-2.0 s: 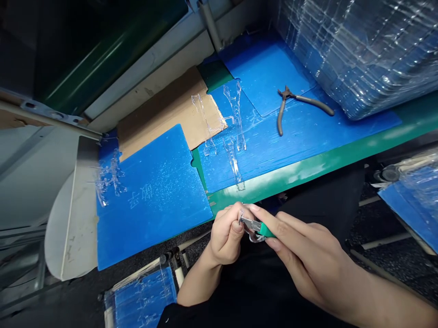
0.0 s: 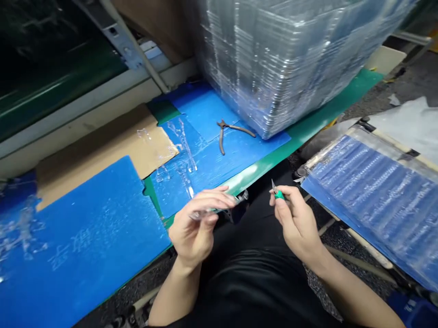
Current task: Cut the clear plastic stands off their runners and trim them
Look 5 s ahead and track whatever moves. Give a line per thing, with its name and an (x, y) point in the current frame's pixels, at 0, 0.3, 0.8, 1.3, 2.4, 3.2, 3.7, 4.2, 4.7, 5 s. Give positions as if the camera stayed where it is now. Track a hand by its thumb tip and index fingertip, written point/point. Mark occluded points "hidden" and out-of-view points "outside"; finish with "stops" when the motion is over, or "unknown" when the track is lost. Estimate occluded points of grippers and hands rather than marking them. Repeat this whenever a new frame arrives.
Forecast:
green utility knife: (241, 216) (245, 218) (228, 225) (236, 220) (259, 205) (418, 155) (366, 164) (300, 176) (211, 191) (201, 203)
clear plastic stand: (219, 207) (189, 221) (188, 220) (195, 218) (275, 246) hidden hidden hidden hidden hidden
clear plastic stand: (186, 180) (186, 180) (186, 180) (186, 180) (186, 180) (186, 180) (186, 180) (186, 189) (152, 210) (157, 224)
left hand: (216, 218)/(227, 209) (201, 227)/(208, 219) (197, 221)/(203, 217) (205, 222)/(209, 220) (286, 269)/(279, 261) (280, 221)/(282, 219) (185, 189)/(182, 195) (181, 176)/(180, 182) (162, 216)/(163, 207) (166, 226)/(174, 217)

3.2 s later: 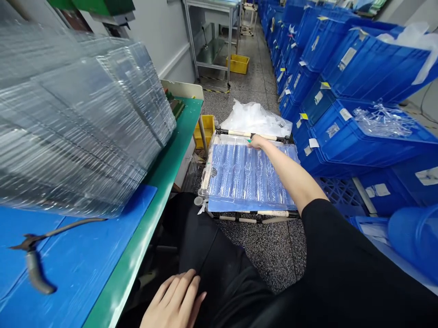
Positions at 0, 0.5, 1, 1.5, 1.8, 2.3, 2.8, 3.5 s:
green utility knife: (250, 140) (223, 171) (160, 246) outside hidden hidden hidden hidden
left hand: (194, 291)/(199, 280) outside outside unknown

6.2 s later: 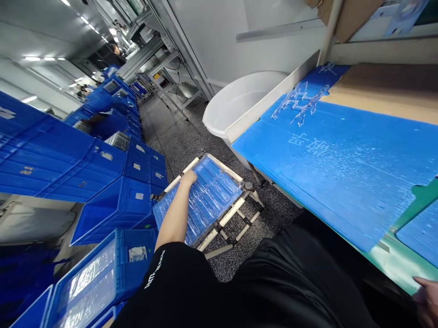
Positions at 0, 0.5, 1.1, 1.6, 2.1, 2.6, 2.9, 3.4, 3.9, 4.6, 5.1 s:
green utility knife: hidden (419, 251) (387, 198) stops

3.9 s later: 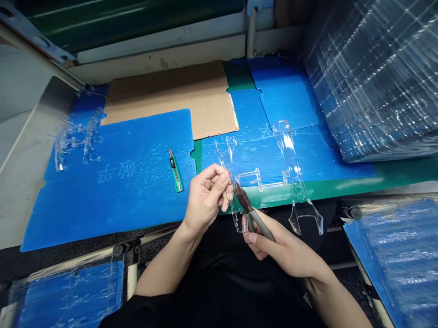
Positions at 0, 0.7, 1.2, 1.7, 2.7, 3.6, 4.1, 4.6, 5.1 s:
gray-handled cutting pliers: (250, 211) (283, 234) (286, 231) (256, 218) (253, 220) (271, 205) (303, 211) (296, 156) (291, 120)
clear plastic stand: (231, 184) (236, 164) stops
clear plastic stand: (294, 177) (307, 188) (325, 132) (240, 181) (237, 185) (256, 183) (261, 162) (264, 157) (264, 157)
clear plastic runner: (260, 180) (288, 182) (327, 162) (262, 184) (261, 187) (280, 176) (310, 155) hidden hidden
left hand: (231, 171)/(228, 183) (285, 160)/(292, 157) (305, 168)/(297, 162) (245, 187)/(231, 196) (243, 193)/(230, 201) (267, 179)/(251, 192) (288, 152)/(272, 145) (223, 142)/(222, 143) (169, 164)/(156, 170)
right hand: (244, 232)/(245, 233) (278, 252)/(275, 252) (276, 246)/(274, 247) (248, 235)/(252, 235) (246, 235)/(252, 238) (266, 221)/(265, 222) (296, 227)/(291, 229) unknown

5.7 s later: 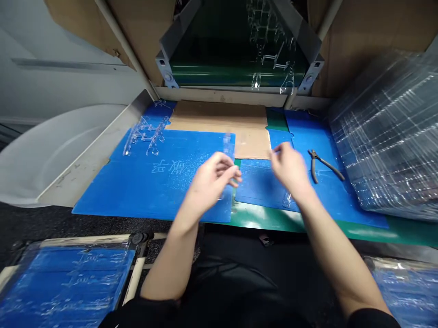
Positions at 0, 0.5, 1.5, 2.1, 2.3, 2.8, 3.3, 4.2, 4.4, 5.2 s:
green utility knife: (232, 172) (245, 166) (286, 219) (291, 210) (307, 214) (296, 217) (287, 227) (297, 214) (307, 219) (311, 215)
clear plastic stand: (228, 161) (218, 190) (241, 204) (250, 216) (261, 219) (264, 224) (264, 229) (270, 227) (261, 200) (260, 197)
left hand: (243, 168)/(237, 167) (222, 189)/(227, 188) (259, 211)/(265, 211) (268, 223)/(275, 223) (271, 221)/(278, 226) (269, 214)/(275, 226) (272, 219)/(274, 230) (277, 214)/(282, 223) (263, 184)/(262, 170) (279, 212)/(279, 196)
right hand: (266, 154)/(271, 153) (246, 175)/(243, 171) (292, 222)/(281, 213) (292, 215)/(285, 207) (292, 213)/(287, 208) (299, 222)/(288, 216) (295, 233)/(284, 225) (298, 219)/(290, 221) (292, 215)/(287, 212) (286, 208)/(288, 210)

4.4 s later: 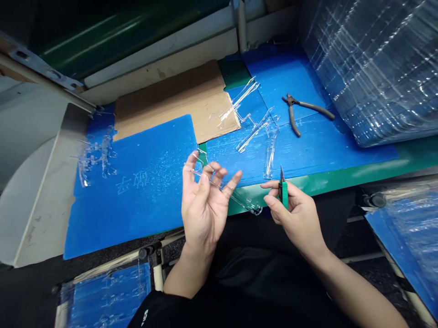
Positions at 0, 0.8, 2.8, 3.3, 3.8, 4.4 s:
green utility knife: (283, 191) (283, 189) hidden (241, 214) (329, 218) (320, 187)
clear plastic stand: (270, 155) (270, 155) (270, 155) (270, 155) (272, 155) (275, 187)
left hand: (210, 172)/(203, 155) (245, 196)/(240, 178) (77, 290)/(70, 297) (55, 275)/(67, 265) (278, 143)/(270, 145) (272, 200)/(274, 200)
right hand: (263, 194)/(261, 189) (253, 189)/(256, 191) unknown

